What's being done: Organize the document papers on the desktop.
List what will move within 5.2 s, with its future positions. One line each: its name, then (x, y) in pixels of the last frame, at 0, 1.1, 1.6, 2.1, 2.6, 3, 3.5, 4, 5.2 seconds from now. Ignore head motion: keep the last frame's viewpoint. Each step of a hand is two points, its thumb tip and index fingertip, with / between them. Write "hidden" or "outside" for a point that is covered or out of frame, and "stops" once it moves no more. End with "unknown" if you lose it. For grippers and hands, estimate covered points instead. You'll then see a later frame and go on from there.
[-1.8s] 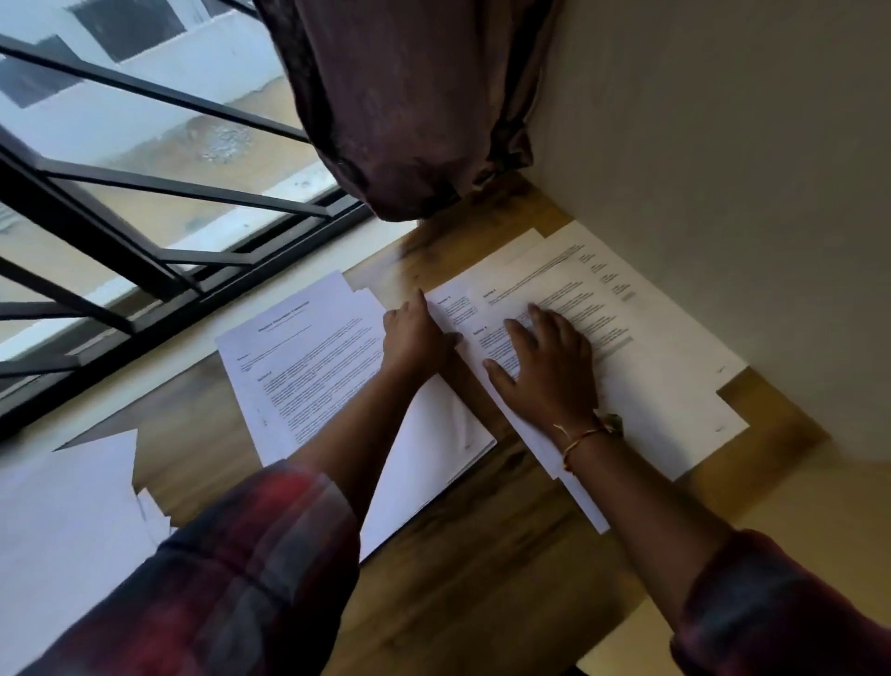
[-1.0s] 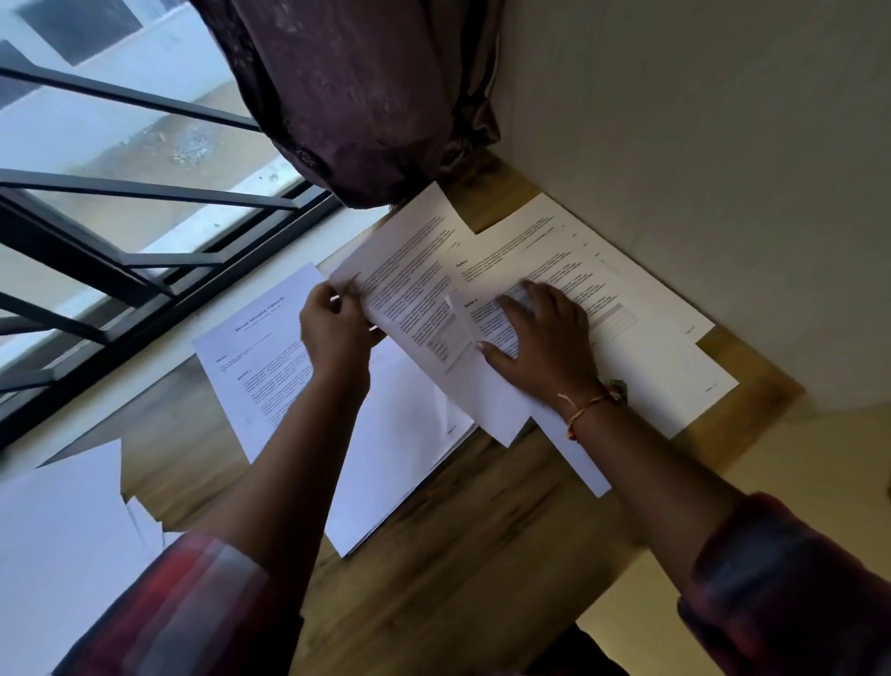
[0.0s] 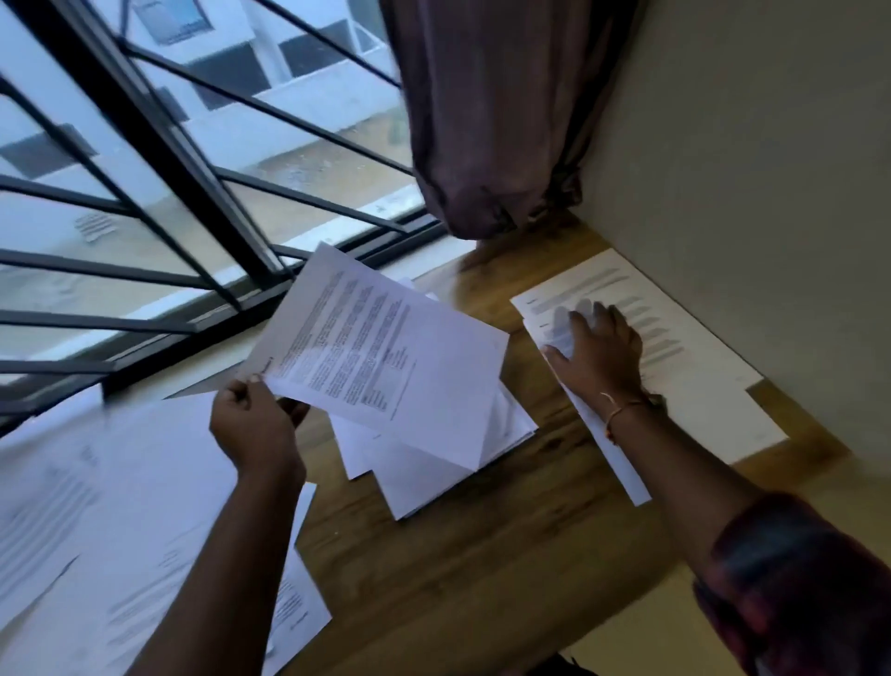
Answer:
printed sheet with table: (390, 355) (234, 592) (246, 603) (173, 623) (218, 620) (178, 624) (126, 601) (188, 596) (146, 561)
printed sheet with table: hidden (116, 610) (127, 605) outside (69, 644) (56, 658) outside (132, 599) hidden
printed sheet with table: (42, 509) (42, 509) (42, 509) (42, 509) (42, 509) (42, 509) (42, 509) (42, 509) outside
left hand: (249, 382)/(256, 383) (99, 637)/(73, 625) (129, 637)/(109, 634) outside/(24, 557) (54, 653)/(3, 640) outside outside (2, 663)/(18, 655) outside
right hand: (540, 343)/(566, 321) (261, 528)/(266, 520) (265, 548)/(271, 533) (202, 561)/(191, 555) (231, 561)/(229, 554) (197, 558)/(190, 555) (150, 545)/(153, 534) (210, 539)/(207, 527) (145, 529)/(150, 502)

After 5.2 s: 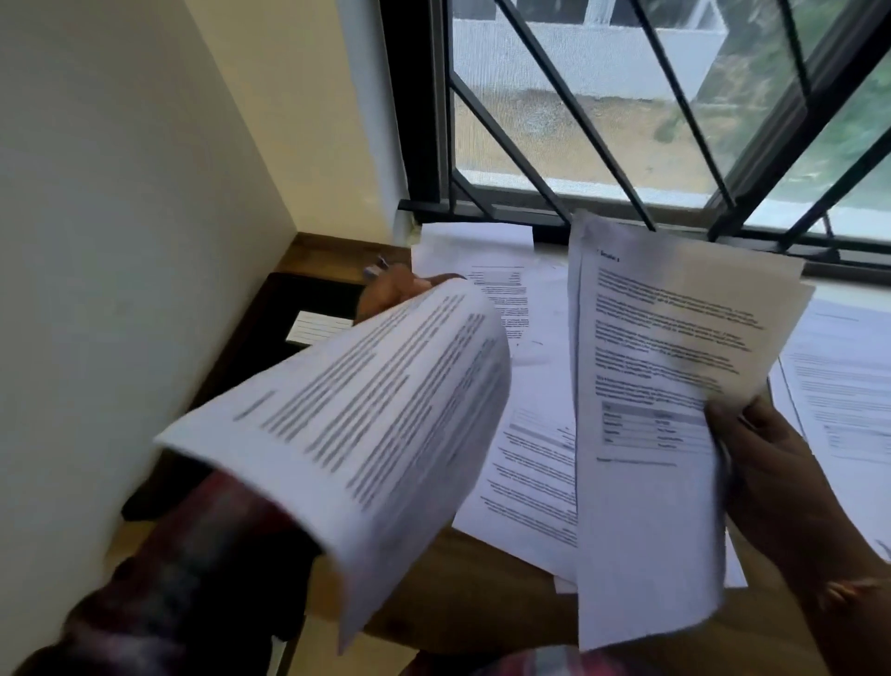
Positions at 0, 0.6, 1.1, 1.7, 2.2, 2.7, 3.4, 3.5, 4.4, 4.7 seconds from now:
printed sheet with table: (665, 425) (598, 435) (656, 366) (591, 473) (576, 465) (568, 479) (786, 528) (881, 577) outside outside
printed sheet with table: (376, 418) (435, 403) (498, 417) (457, 458) (447, 457) (458, 459) (655, 414) (745, 443) outside outside
left hand: (435, 314)/(442, 316) (409, 342)/(424, 338) (491, 323)/(501, 321) (411, 328)/(416, 313) (419, 416)/(389, 401) (429, 405)/(412, 394) (635, 369)/(635, 374) (720, 397)/(727, 402) outside outside
right hand: (715, 406)/(694, 379) (651, 418)/(634, 405) (664, 395)/(647, 381) (638, 439)/(632, 438) (614, 429)/(609, 420) (612, 432)/(609, 428) outside outside outside outside

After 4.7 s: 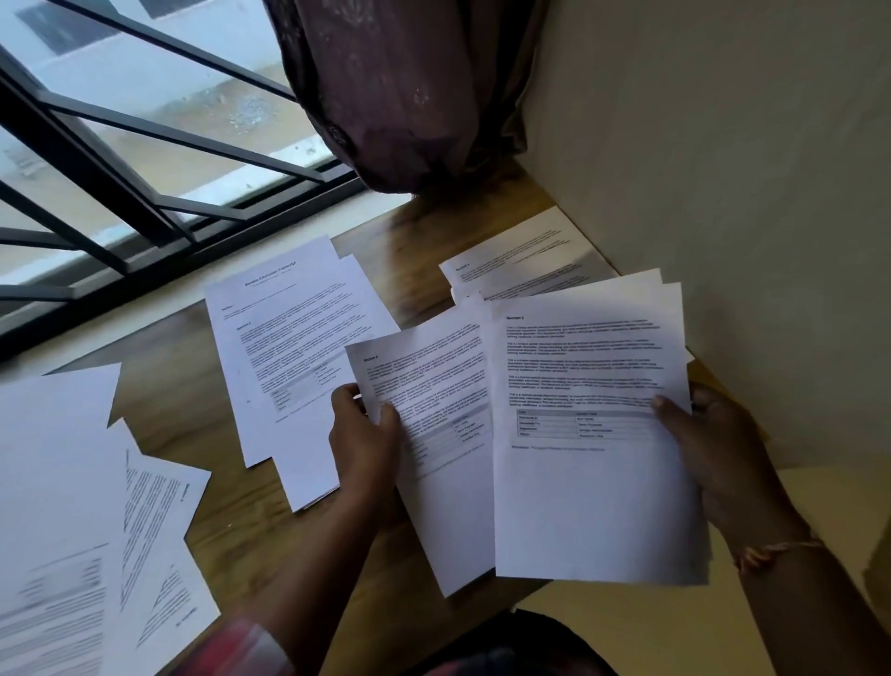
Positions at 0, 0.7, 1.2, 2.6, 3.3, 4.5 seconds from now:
printed sheet with table: (596, 432) (596, 438) (558, 431) (157, 539) (186, 484) (206, 544)
printed sheet with table: (439, 439) (439, 456) (408, 461) hidden hidden hidden
left hand: (385, 400)/(366, 387) (387, 405)/(368, 391) (345, 407)/(353, 399) outside outside outside
right hand: (654, 397)/(647, 391) (647, 402)/(642, 397) (612, 391)/(608, 389) (181, 495)/(163, 486) (199, 474)/(206, 448) (213, 500)/(214, 483)

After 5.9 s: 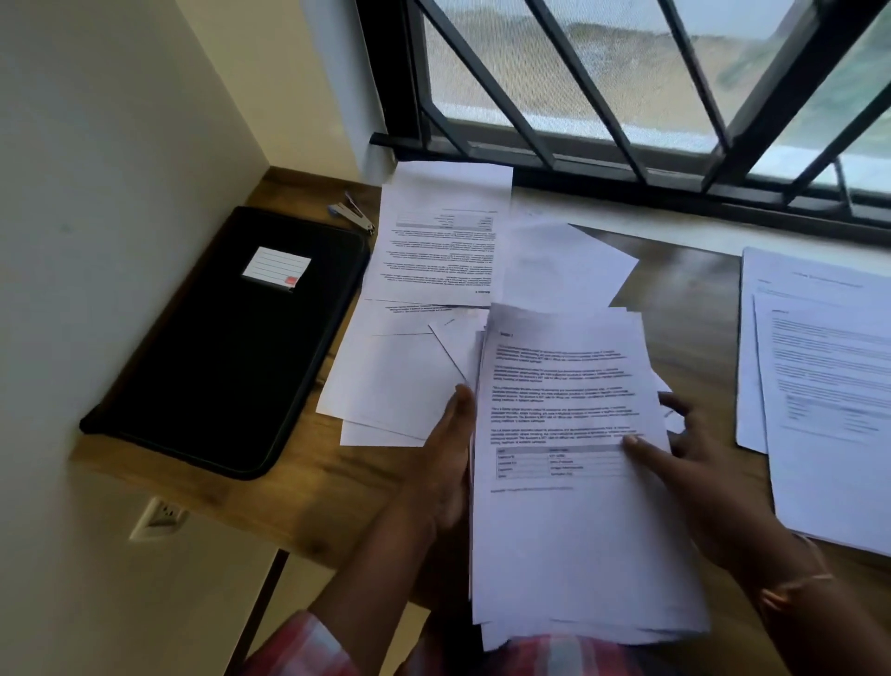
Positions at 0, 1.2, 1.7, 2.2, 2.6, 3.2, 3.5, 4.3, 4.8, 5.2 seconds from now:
printed sheet with table: (578, 467) (673, 433) (784, 452) outside outside (855, 472) (755, 438) (689, 436) (653, 407) (643, 412)
printed sheet with table: (443, 237) (481, 233) (614, 326) (735, 410) (728, 425) outside stops
printed sheet with table: hidden (517, 361) (517, 361) (517, 361) (517, 361) (538, 369) (534, 382) (522, 366) (560, 330) (529, 337)
left hand: (479, 387)/(501, 390) (504, 290)/(516, 285) unknown
right hand: (627, 433)/(645, 395) (728, 433)/(717, 396) (873, 469)/(875, 437) outside outside outside (826, 457)/(816, 427) (768, 464)/(756, 440) (710, 440)/(703, 420) (699, 438)/(690, 422)

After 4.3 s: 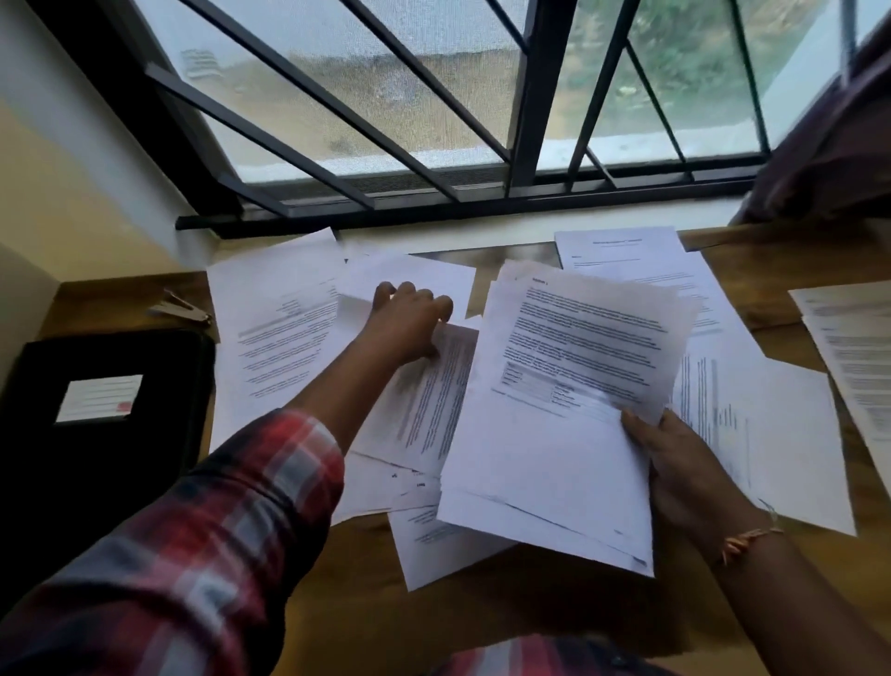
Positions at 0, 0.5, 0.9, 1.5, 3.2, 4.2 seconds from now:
printed sheet with table: (564, 411) (526, 398) (514, 410) (507, 396) (565, 397) (799, 479)
printed sheet with table: (759, 432) (759, 432) (759, 432) (759, 432) (684, 419) (872, 403)
printed sheet with table: (415, 397) (432, 355) (405, 373) (394, 359) hidden hidden
left hand: (442, 352)/(442, 317) (407, 360)/(414, 358) (412, 394)/(376, 365) (395, 391)/(387, 404) (500, 400)/(492, 378) (725, 465)/(707, 441)
right hand: (624, 412)/(611, 394) (577, 410)/(568, 394) (567, 413)/(558, 401) (561, 403)/(552, 397) (764, 381)/(796, 357) outside

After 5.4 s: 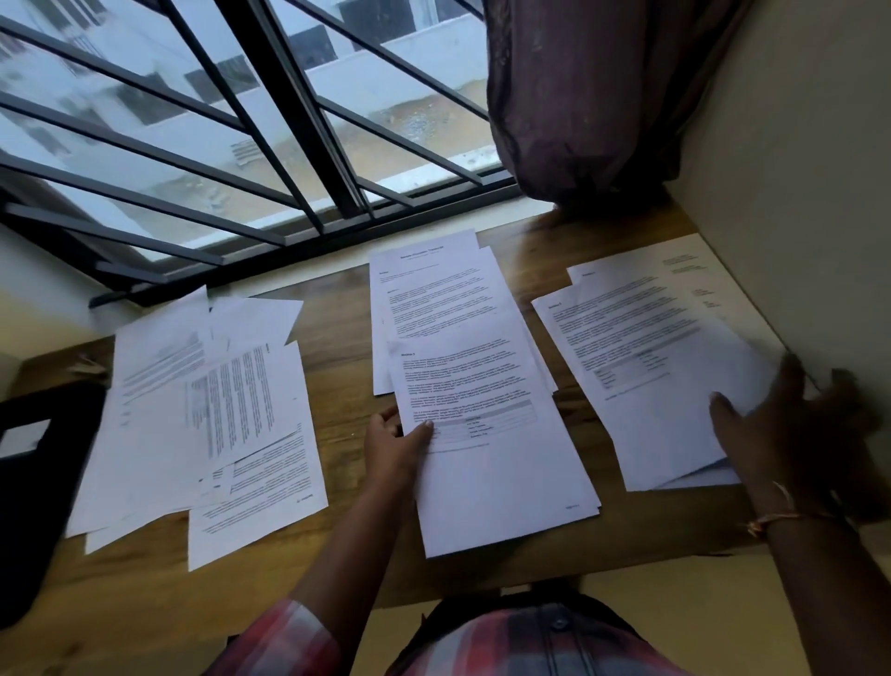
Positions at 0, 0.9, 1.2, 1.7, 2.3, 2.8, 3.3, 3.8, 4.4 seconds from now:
printed sheet with table: (487, 439) (463, 385) (453, 379) (449, 386) (445, 371) stops
printed sheet with table: (654, 374) (654, 374) (654, 374) (654, 374) (652, 370) (678, 388) (674, 393) (660, 399) (670, 401)
left hand: (436, 424)/(402, 407) (399, 372)/(377, 358) (394, 375)/(378, 355) (397, 377)/(382, 360) (620, 364)/(595, 350) (628, 352)/(623, 344) (614, 343)/(603, 329) (592, 359)/(561, 344) (567, 338)/(574, 339)
right hand: (708, 409)/(784, 370) (446, 353)/(456, 318) (438, 354)/(446, 320) (480, 327)/(494, 307) (668, 336)/(695, 311) (664, 335)/(708, 299) (659, 344)/(695, 310) (659, 359)/(695, 318) (680, 362)/(705, 325)

